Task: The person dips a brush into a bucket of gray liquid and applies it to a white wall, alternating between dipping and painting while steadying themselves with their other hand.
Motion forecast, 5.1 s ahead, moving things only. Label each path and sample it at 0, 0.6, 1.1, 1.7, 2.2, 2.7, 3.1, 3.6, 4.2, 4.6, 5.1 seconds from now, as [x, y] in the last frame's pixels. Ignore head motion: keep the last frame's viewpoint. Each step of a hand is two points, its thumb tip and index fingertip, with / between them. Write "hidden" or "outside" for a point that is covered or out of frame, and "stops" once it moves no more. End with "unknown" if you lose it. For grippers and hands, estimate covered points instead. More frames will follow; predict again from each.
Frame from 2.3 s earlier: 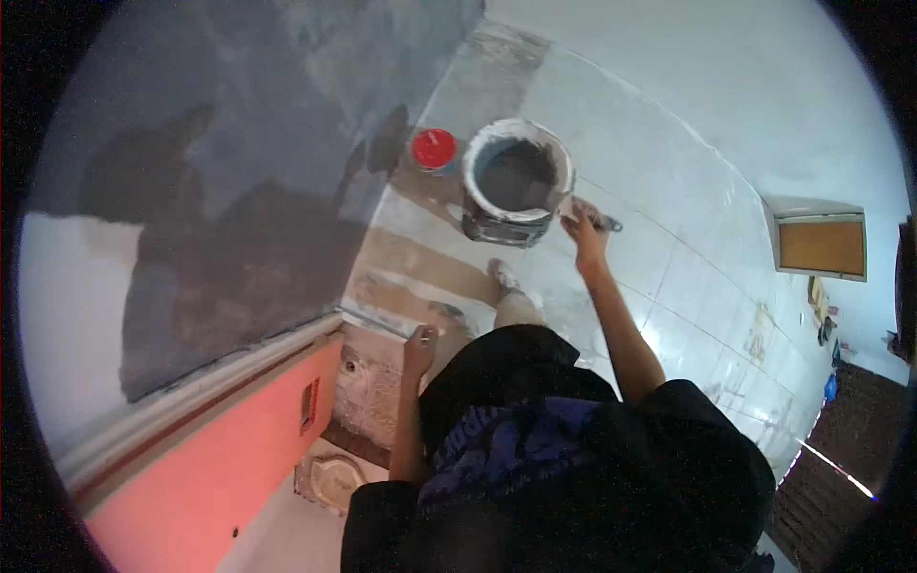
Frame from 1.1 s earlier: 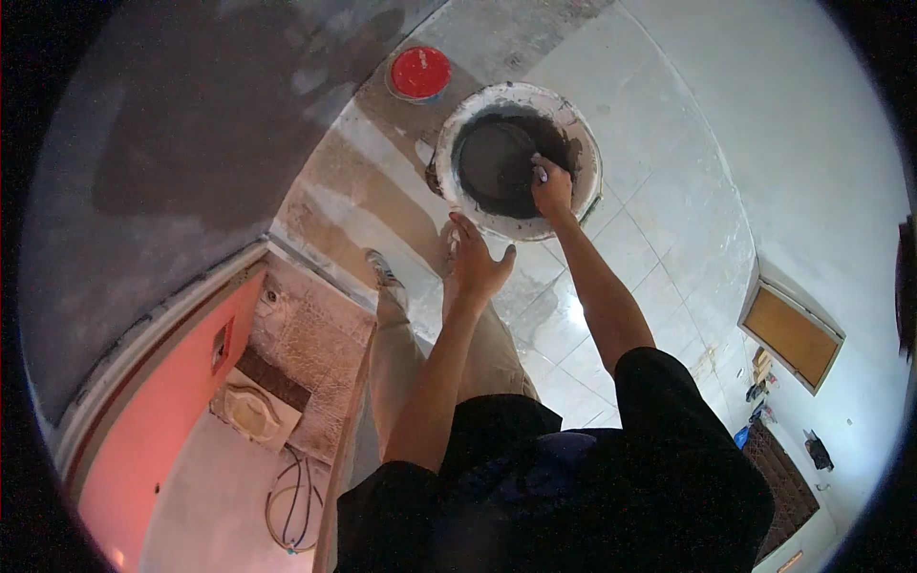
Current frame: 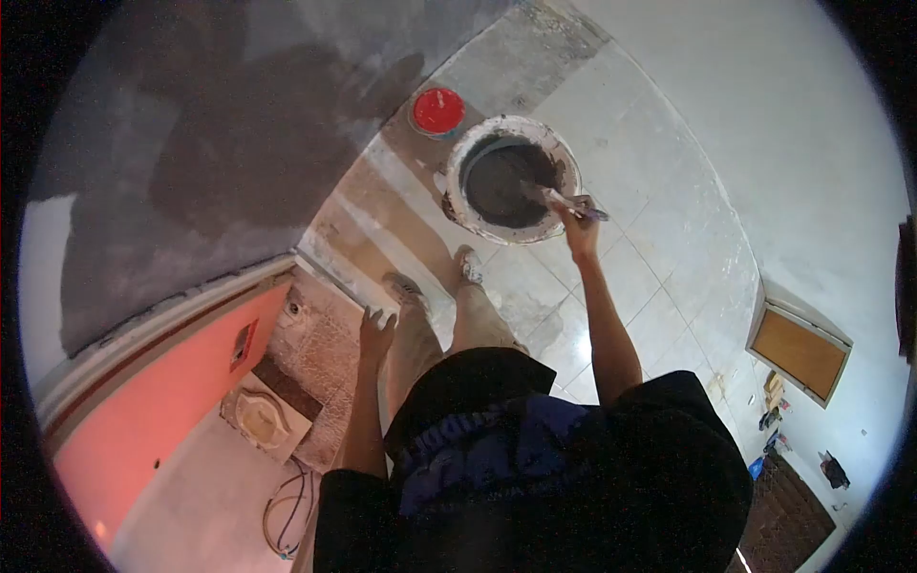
paintbrush with blue and white handle: [562, 202] [555, 188] [245, 18] hidden hidden hidden hidden hidden hidden hidden hidden
left hand: [396, 315]/[383, 312] [333, 349]/[317, 340] [136, 316]/[118, 311] unknown
right hand: [558, 204]/[561, 203] [551, 189]/[558, 186] [248, 24]/[267, 11] unknown

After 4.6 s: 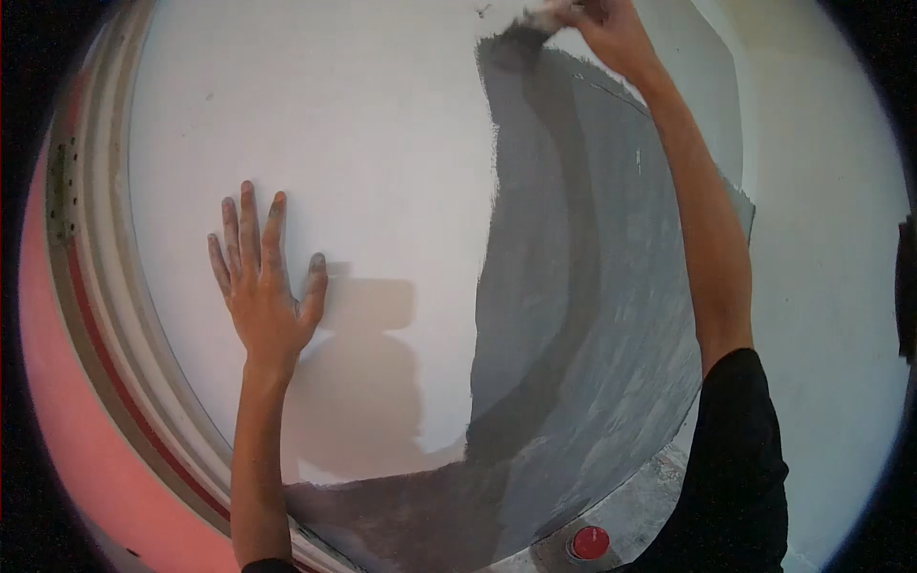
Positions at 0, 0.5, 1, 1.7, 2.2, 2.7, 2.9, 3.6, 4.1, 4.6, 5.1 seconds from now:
paintbrush with blue and white handle: [546, 17] [536, 75] [548, 163] [565, 199] [588, 77] [561, 71] [589, 77] [585, 78] [538, 127] [554, 302] [614, 144]
right hand: [561, 14]/[558, 8] [539, 77]/[533, 66] [552, 162]/[544, 146] [573, 201]/[565, 186] [606, 88]/[596, 72] [573, 62]/[570, 59] [613, 71]/[608, 60] [597, 89]/[591, 71] [548, 127]/[544, 107] [562, 305]/[547, 282] [627, 169]/[621, 145]

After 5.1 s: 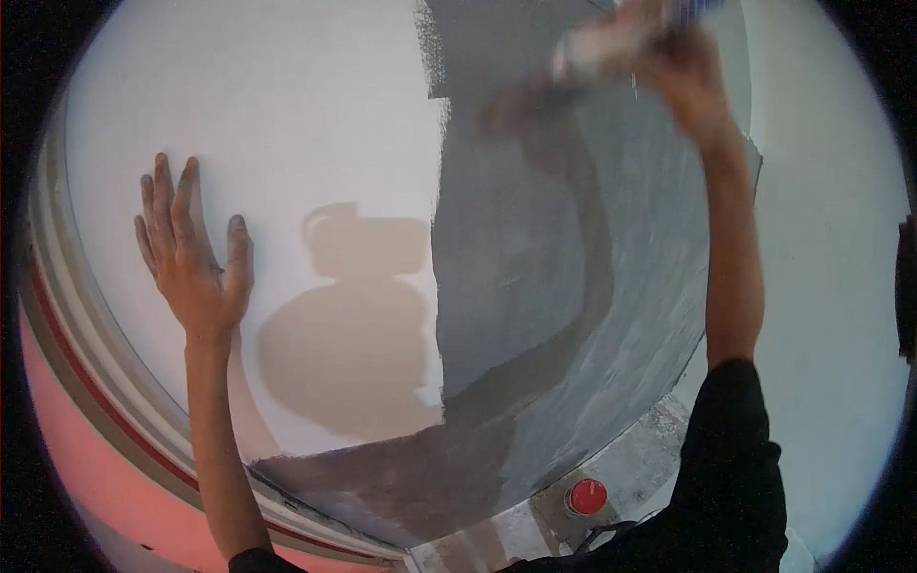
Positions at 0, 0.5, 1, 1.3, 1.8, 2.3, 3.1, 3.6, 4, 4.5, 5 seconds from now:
paintbrush with blue and white handle: [599, 49] outside outside outside [654, 502] outside [657, 536] [642, 544] [644, 541] [676, 540] [657, 553]
left hand: [223, 217]/[196, 158] [224, 218]/[189, 158] [224, 222]/[189, 160] [221, 220]/[184, 161] [391, 496]/[366, 477] outside outside/[620, 569] unknown
right hand: [618, 80]/[608, 50] outside outside unknown

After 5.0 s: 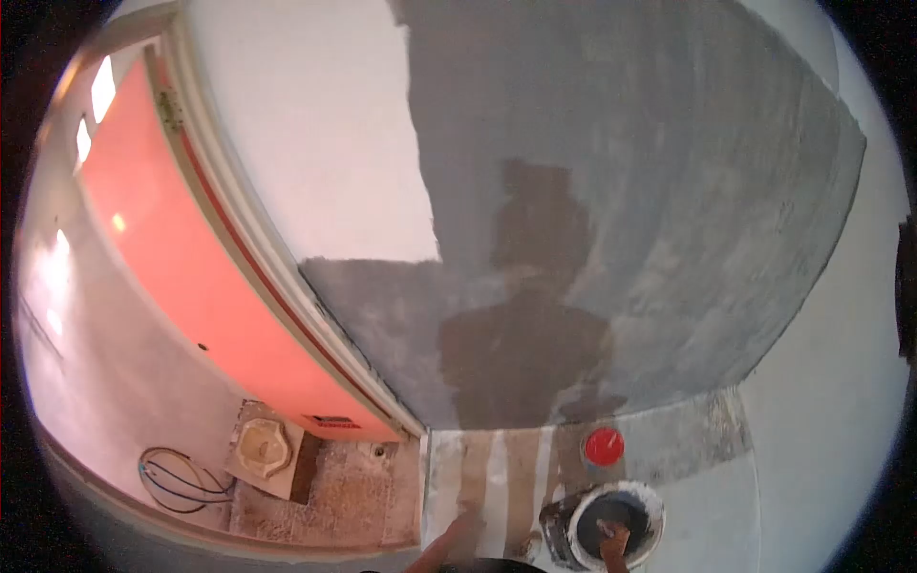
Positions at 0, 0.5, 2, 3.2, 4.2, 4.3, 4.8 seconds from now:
paintbrush with blue and white handle: [609, 529] hidden outside outside outside stops
left hand: [473, 517]/[485, 519] [449, 427]/[451, 415] unknown
right hand: [601, 526]/[605, 523] [627, 524]/[634, 518] outside outside outside outside outside

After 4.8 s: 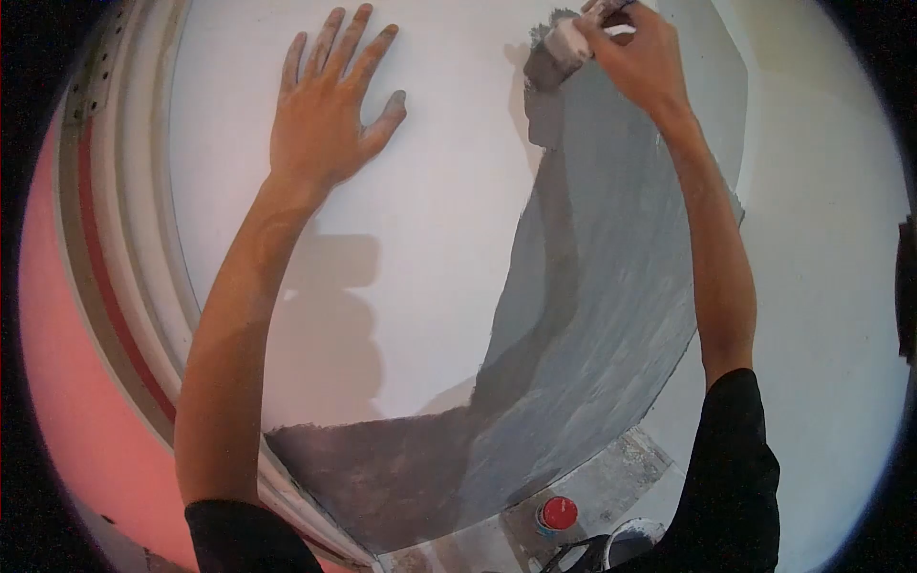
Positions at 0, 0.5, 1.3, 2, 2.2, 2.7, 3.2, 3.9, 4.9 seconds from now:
paintbrush with blue and white handle: [576, 34] [575, 25] outside [589, 78] [620, 85] [616, 103] [633, 188] [593, 174] [598, 231]
right hand: [584, 26]/[595, 22] [583, 11]/[594, 9] outside [597, 82]/[597, 73] [621, 93]/[617, 83] [615, 112]/[618, 102] [620, 182]/[629, 177] [590, 169]/[595, 166] [582, 231]/[589, 226]

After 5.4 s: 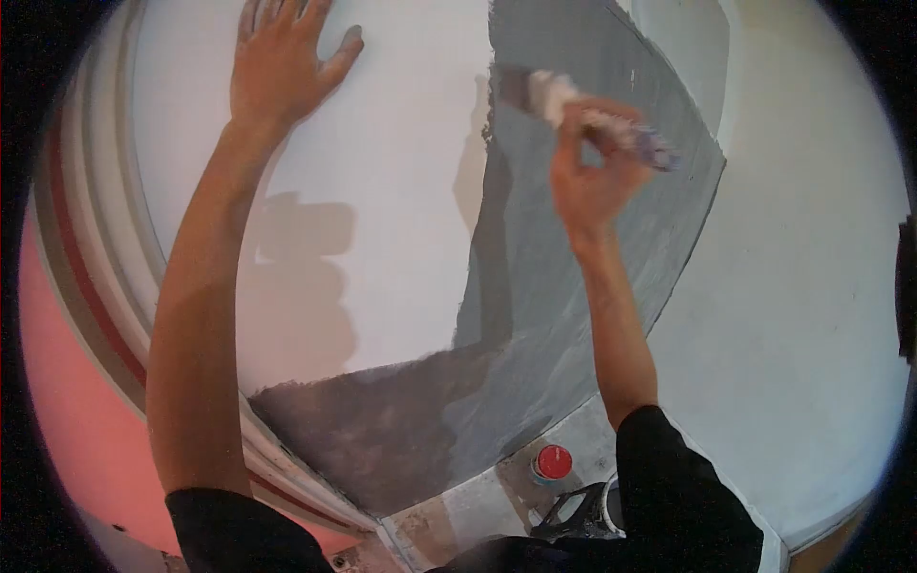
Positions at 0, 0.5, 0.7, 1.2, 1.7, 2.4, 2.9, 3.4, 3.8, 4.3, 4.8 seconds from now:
paintbrush with blue and white handle: [576, 109] [536, 158] [541, 140] [555, 107] [553, 189] [584, 52] [529, 10] [544, 41] [669, 348] [673, 502] [663, 494]
right hand: [552, 104]/[556, 105] [540, 155]/[543, 153] [545, 137]/[549, 134] [548, 114]/[549, 114] [545, 195]/[547, 186] [586, 61]/[584, 49] [542, 2]/outside [552, 30]/[545, 21] outside [675, 495]/[677, 497] [659, 494]/[658, 492]

